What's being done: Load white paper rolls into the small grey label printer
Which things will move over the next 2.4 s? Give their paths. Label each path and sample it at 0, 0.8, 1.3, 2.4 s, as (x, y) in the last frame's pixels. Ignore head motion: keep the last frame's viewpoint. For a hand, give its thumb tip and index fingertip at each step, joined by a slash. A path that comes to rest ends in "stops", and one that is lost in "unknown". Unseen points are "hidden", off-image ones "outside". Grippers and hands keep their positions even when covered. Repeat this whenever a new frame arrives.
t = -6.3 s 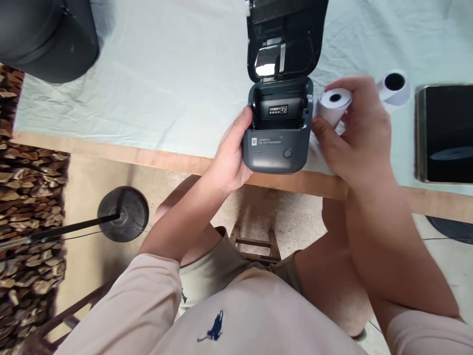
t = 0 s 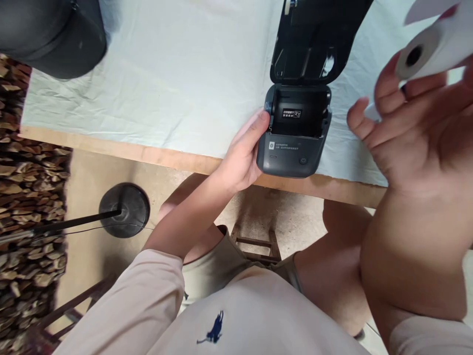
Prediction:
small grey label printer: (296, 126) (296, 127) (298, 131) (303, 133)
white paper roll with narrow core: (432, 51) hidden hidden (301, 160)
left hand: (264, 106)/(290, 103) (268, 105)/(294, 114) (278, 114)/(297, 106) (297, 153)/(293, 111)

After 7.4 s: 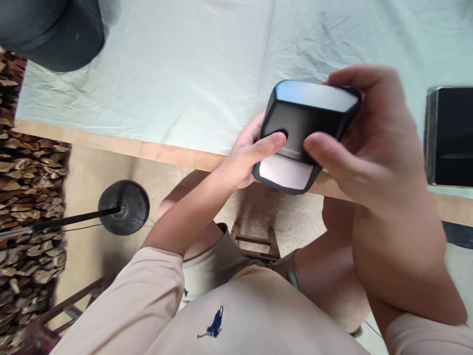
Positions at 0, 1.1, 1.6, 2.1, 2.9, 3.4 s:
small grey label printer: (303, 134) (310, 124) (308, 126) (301, 120) (298, 123) (301, 124)
white paper roll with wide black core: (286, 172) (308, 133) (323, 132) hidden hidden hidden
white paper roll with narrow core: (353, 103) (353, 103) (353, 103) (353, 103) (386, 87) hidden
left hand: (286, 127)/(297, 115) (284, 113)/(304, 111) (291, 117)/(306, 112) (270, 103)/(296, 106) (274, 103)/(296, 110) (281, 106)/(297, 104)
right hand: (306, 143)/(329, 81) (427, 75)/(428, 55) (321, 146)/(325, 110) unknown

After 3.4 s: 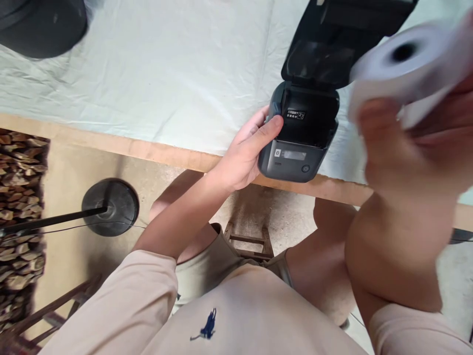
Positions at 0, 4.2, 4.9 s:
small grey label printer: (299, 128) (292, 119) (300, 126)
white paper roll with wide black core: hidden (381, 107) (373, 93)
left hand: (281, 110)/(296, 108) (258, 98)/(292, 97) (278, 107)/(300, 101)
right hand: (376, 105)/(377, 33) (375, 109)/(433, 49) (345, 133)/(354, 75)

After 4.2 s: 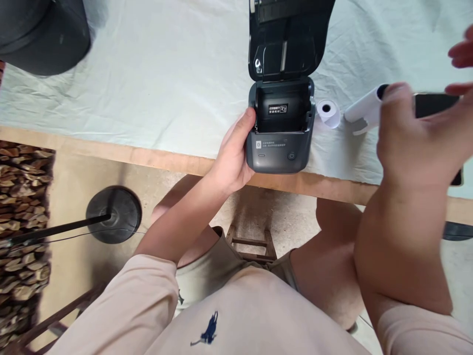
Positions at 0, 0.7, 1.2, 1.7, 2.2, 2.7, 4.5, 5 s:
small grey label printer: (282, 122) (289, 129) (285, 131) (296, 139) (289, 138) (289, 139) (285, 125) (284, 127)
white paper roll with wide black core: (367, 106) (352, 96) (282, 137) (286, 166) (278, 163) (275, 165) (391, 93) (391, 93)
white paper roll with narrow core: (327, 113) (327, 113) (327, 113) (327, 113) (327, 113) (327, 113) (327, 113) (318, 124)
left hand: (248, 104)/(280, 102) (267, 112)/(287, 105) (271, 121)/(280, 112) (275, 131)/(286, 112) (254, 114)/(285, 113) (257, 119)/(272, 125) (256, 106)/(282, 100) (257, 113)/(288, 110)
right hand: (362, 109)/(410, 51) (329, 134)/(331, 80) (287, 155)/(288, 147) (358, 109)/(367, 47) (293, 147)/(311, 93) (291, 164)/(317, 100) (345, 119)/(372, 72) unknown

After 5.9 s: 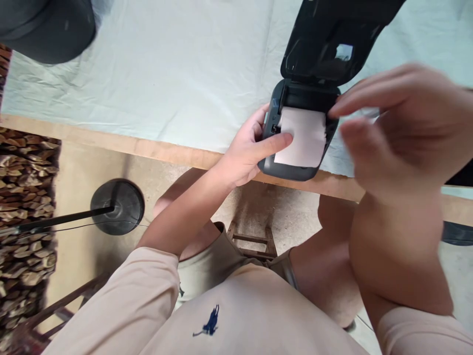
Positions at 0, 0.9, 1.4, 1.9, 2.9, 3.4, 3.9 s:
small grey label printer: (302, 126) (299, 127) (296, 125) (309, 126) (286, 111) (291, 111) (298, 117)
white paper roll with narrow core: (302, 136) (295, 152) (284, 152) (309, 138) (331, 101) (345, 106) (345, 106)
left hand: (289, 125)/(291, 105) (272, 104)/(297, 102) (259, 103)/(279, 112) (287, 115)/(302, 111) (256, 98)/(279, 94) (263, 97)/(283, 95) (274, 103)/(289, 101)
right hand: (320, 144)/(316, 138) (312, 124)/(323, 77) (306, 161)/(333, 63) (405, 94)/(389, 64) (319, 121)/(333, 86) unknown

